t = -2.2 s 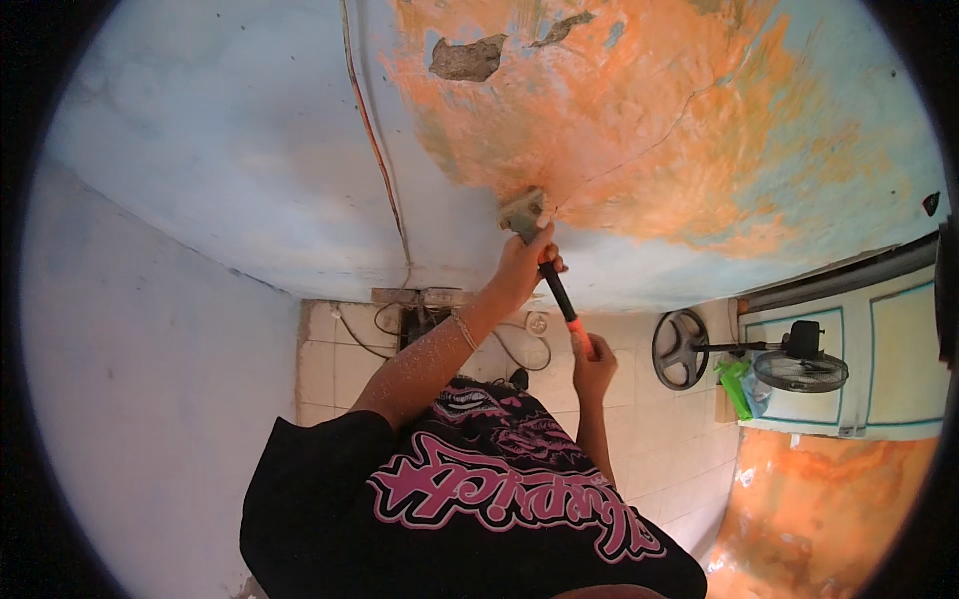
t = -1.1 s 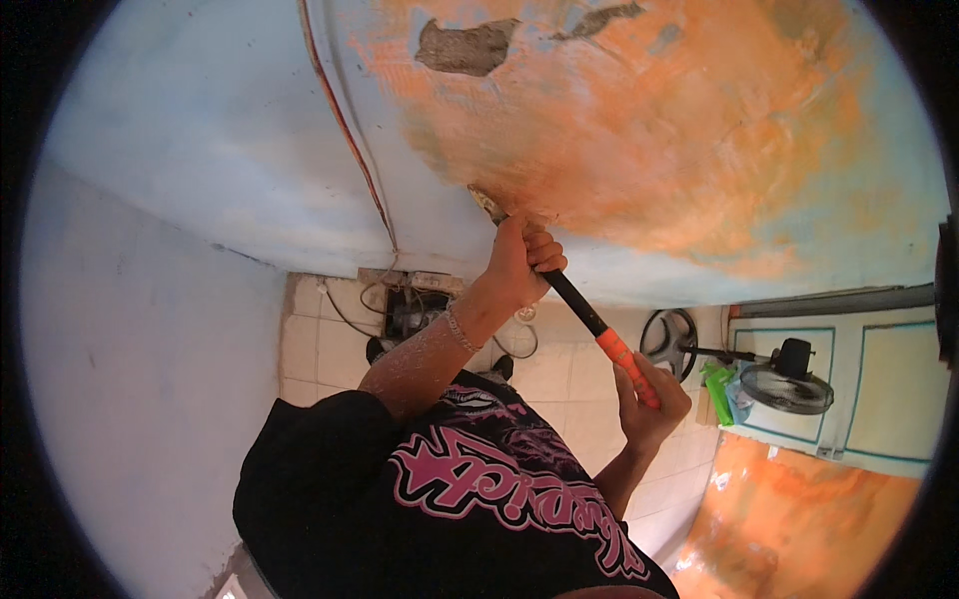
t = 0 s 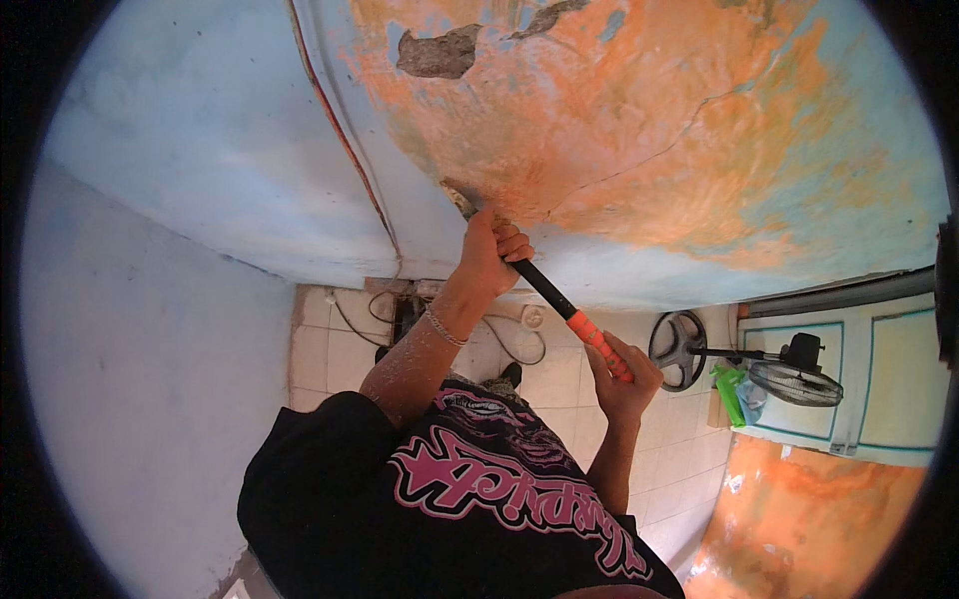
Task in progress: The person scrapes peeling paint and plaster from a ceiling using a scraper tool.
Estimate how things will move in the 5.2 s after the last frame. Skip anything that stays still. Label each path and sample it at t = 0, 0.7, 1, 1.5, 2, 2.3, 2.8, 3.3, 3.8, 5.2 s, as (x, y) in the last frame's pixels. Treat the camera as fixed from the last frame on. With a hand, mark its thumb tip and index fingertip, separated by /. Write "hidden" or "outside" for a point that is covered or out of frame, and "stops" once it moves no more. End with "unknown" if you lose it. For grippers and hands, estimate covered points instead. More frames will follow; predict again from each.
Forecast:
metal scraper with black and orange handle: (533, 276) (538, 272) (498, 253) (502, 266) (506, 251) (512, 257) (510, 249) (501, 262) (485, 261) (469, 267)
left hand: (504, 203)/(489, 233) (511, 200)/(491, 225) (476, 175)/(457, 204) (501, 184)/(471, 208) (507, 165)/(478, 190) (507, 160)/(489, 183) (507, 154)/(488, 175) (499, 172)/(484, 187) (475, 170)/(456, 190) (439, 171)/(429, 218)
right hand: (594, 349)/(611, 335) (586, 352)/(602, 334) (560, 347)/(571, 323) (531, 357)/(542, 344) (532, 339)/(544, 324) (529, 339)/(542, 324) (526, 332)/(528, 337) (522, 342)/(522, 344) (515, 335)/(512, 339) (502, 339)/(493, 353)

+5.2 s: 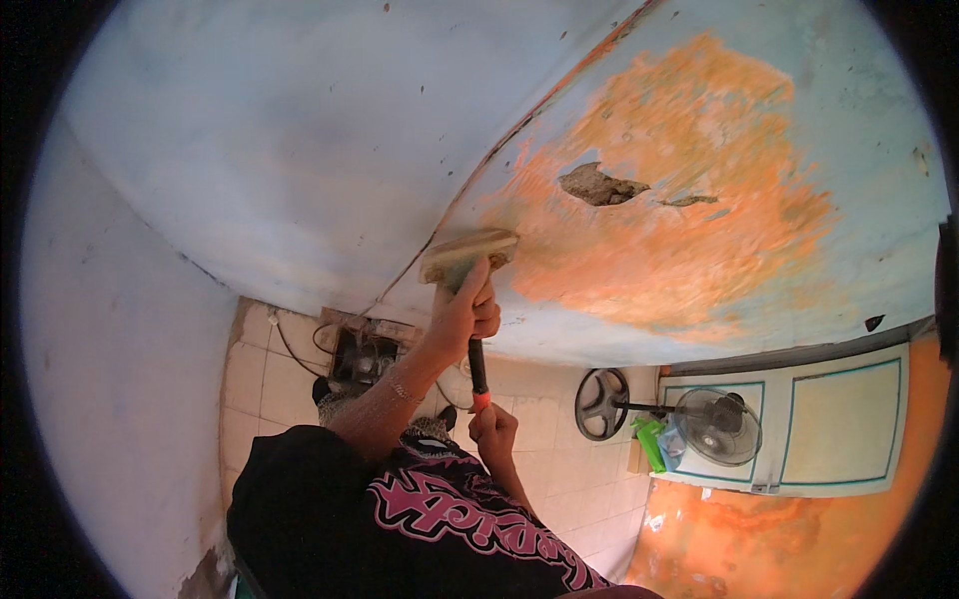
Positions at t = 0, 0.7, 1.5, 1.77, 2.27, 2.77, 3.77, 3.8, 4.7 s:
metal scraper with black and orange handle: (475, 343) (464, 338) (466, 306) (450, 331) (465, 310) (442, 319) (423, 342) stops
left hand: (482, 263)/(461, 303) (484, 249)/(457, 292) (496, 211)/(463, 264) (486, 236)/(453, 278) (500, 221)/(465, 268) (470, 239)/(436, 284) (443, 260)/(421, 307) (441, 259)/(420, 306) (427, 260)/(410, 311)
right hand: (485, 404)/(471, 414) (478, 402)/(461, 415) (472, 378)/(456, 391) (459, 390)/(443, 405) (469, 374)/(450, 392) (450, 381)/(438, 400) (433, 394)/(424, 409) (432, 395)/(423, 410) (435, 401)/(424, 422)

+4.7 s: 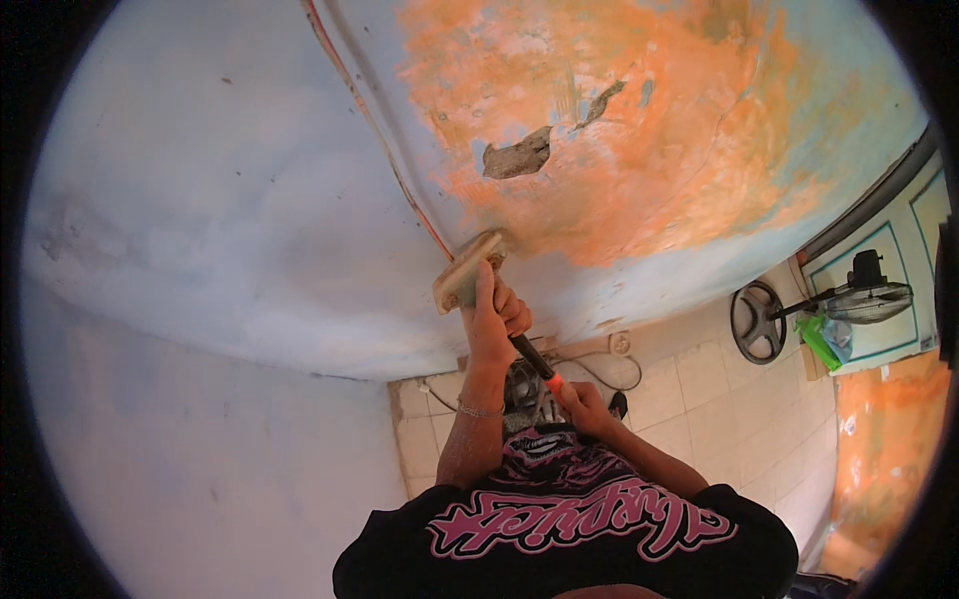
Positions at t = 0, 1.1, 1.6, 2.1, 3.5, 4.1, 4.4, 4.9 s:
metal scraper with black and orange handle: (518, 340) (513, 303) (511, 295) (511, 303) (512, 289) (511, 293) (511, 295) (528, 266)
left hand: (478, 263)/(489, 312) (465, 213)/(480, 268) (468, 195)/(479, 257) (472, 206)/(480, 268) (465, 178)/(474, 254) (468, 185)/(475, 257) (468, 185)/(477, 256) (483, 133)/(489, 216)
right hand: (564, 384)/(564, 409) (558, 353)/(560, 378) (559, 350)/(561, 380) (553, 365)/(555, 391) (555, 365)/(560, 388) (552, 371)/(558, 398) (551, 371)/(556, 398) (575, 351)/(576, 385)

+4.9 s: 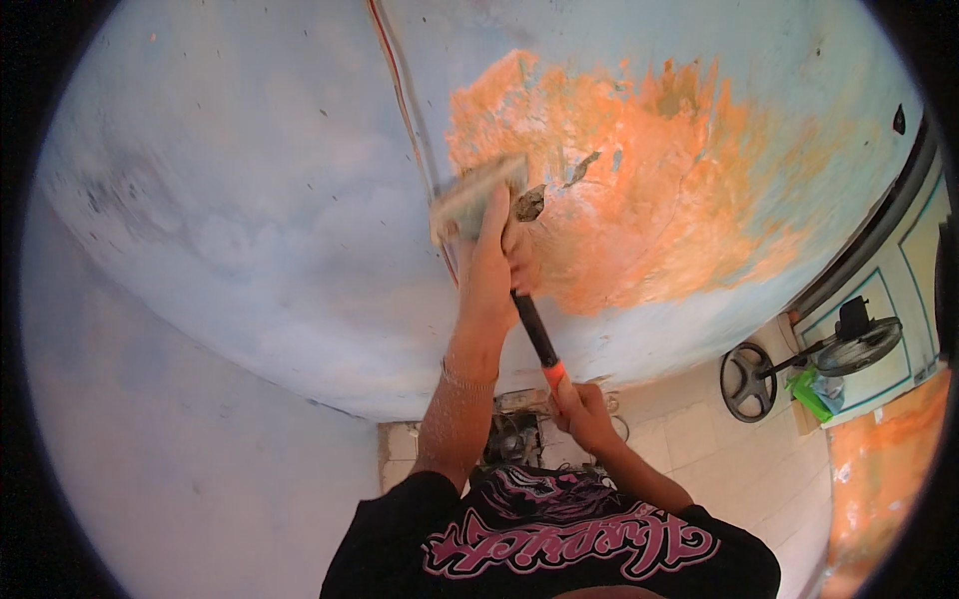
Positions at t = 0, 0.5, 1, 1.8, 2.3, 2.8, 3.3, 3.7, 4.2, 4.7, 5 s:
metal scraper with black and orange handle: (521, 298) (529, 259) (543, 252) (552, 246) (574, 250) (575, 238) (576, 224) (589, 275) (567, 271) (587, 300) (568, 290)
left hand: (495, 186)/(494, 250) (506, 136)/(502, 209) (530, 126)/(517, 195) (498, 119)/(523, 183) (504, 117)/(531, 191) (500, 104)/(534, 180) (482, 94)/(521, 176) (523, 152)/(547, 224) (461, 163)/(513, 227) (492, 196)/(536, 254) (474, 187)/(522, 244)
right hand: (559, 380)/(560, 413) (573, 357)/(573, 396) (573, 351)/(572, 397) (585, 347)/(593, 361) (600, 348)/(611, 363) (612, 340)/(620, 355) (622, 338)/(632, 353) (620, 368)/(629, 378) (618, 359)/(642, 367) (625, 375)/(648, 381) (609, 370)/(631, 375)

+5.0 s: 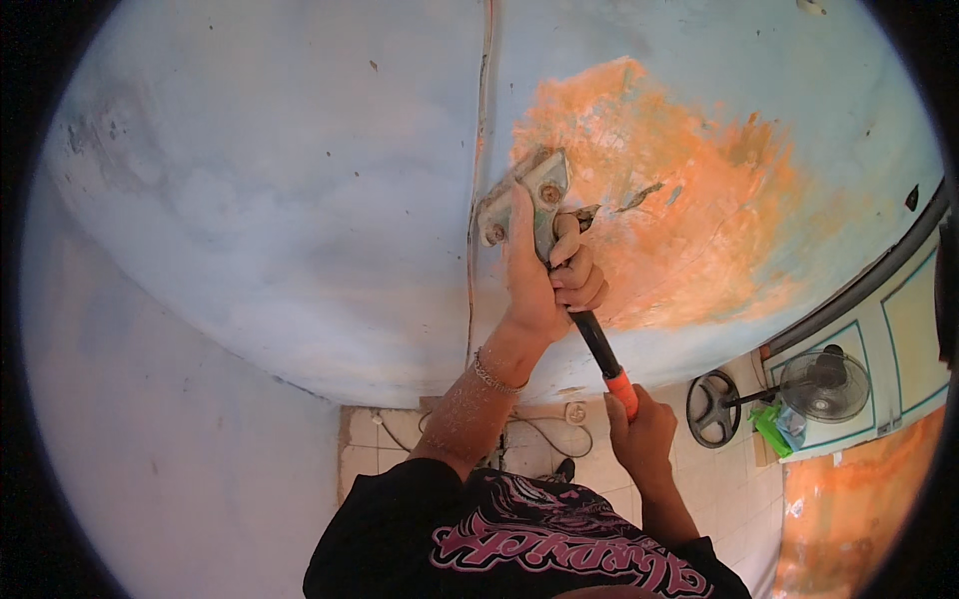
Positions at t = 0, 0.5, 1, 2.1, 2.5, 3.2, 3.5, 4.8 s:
metal scraper with black and orange handle: (583, 317) (549, 362) (555, 370) (552, 375) (545, 382) (630, 370) (629, 363) (639, 369)
left hand: (506, 191)/(550, 265) (476, 274)/(508, 328) (500, 282)/(525, 334) (550, 305)/(535, 336) (552, 331)/(536, 353) (607, 320)/(593, 347) (600, 317)/(584, 342) (605, 323)/(591, 343)
right hand: (605, 399)/(624, 406) (584, 426)/(608, 434) (582, 430)/(599, 443) (568, 423)/(579, 431) (560, 428)/(569, 434) (674, 425)/(680, 402) (686, 414)/(687, 392) (693, 425)/(700, 401)

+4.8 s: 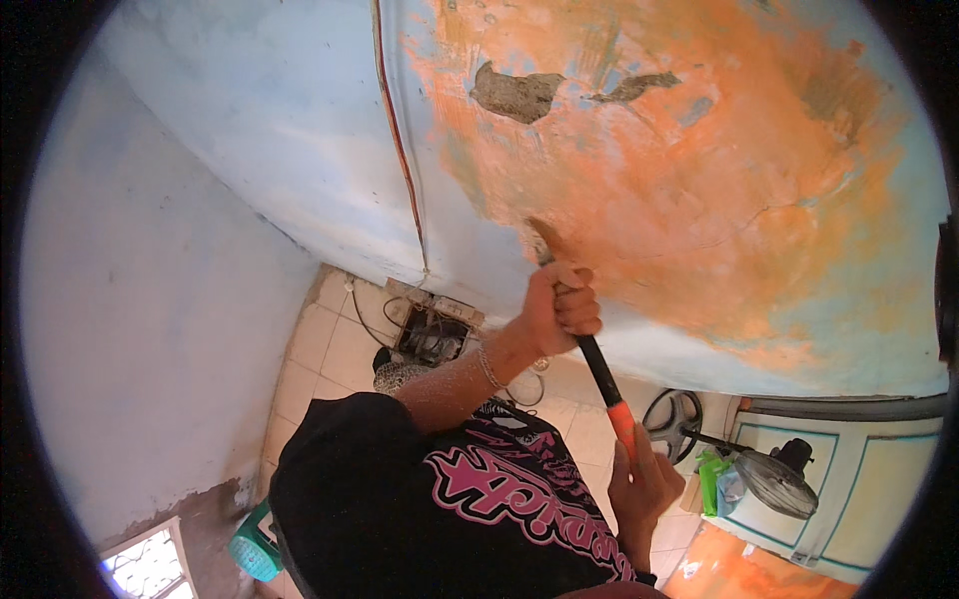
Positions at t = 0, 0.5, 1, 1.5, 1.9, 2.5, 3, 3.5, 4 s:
metal scraper with black and orange handle: (589, 347) (572, 340) (579, 347) (574, 347) (571, 351) (576, 353) (565, 344) (556, 333) (574, 347)
left hand: (574, 274)/(550, 289) (555, 266)/(532, 284) (571, 274)/(542, 293) (568, 277)/(539, 295) (567, 278)/(537, 295) (566, 278)/(535, 296) (559, 270)/(526, 287) (547, 264)/(515, 283) (565, 273)/(535, 291)
right hand: (618, 445)/(638, 423) (603, 431)/(622, 410) (613, 438)/(633, 417) (609, 443)/(628, 422) (608, 443)/(625, 423) (605, 443)/(626, 421) (597, 435)/(616, 414) (597, 430)/(616, 406) (609, 444)/(631, 420)

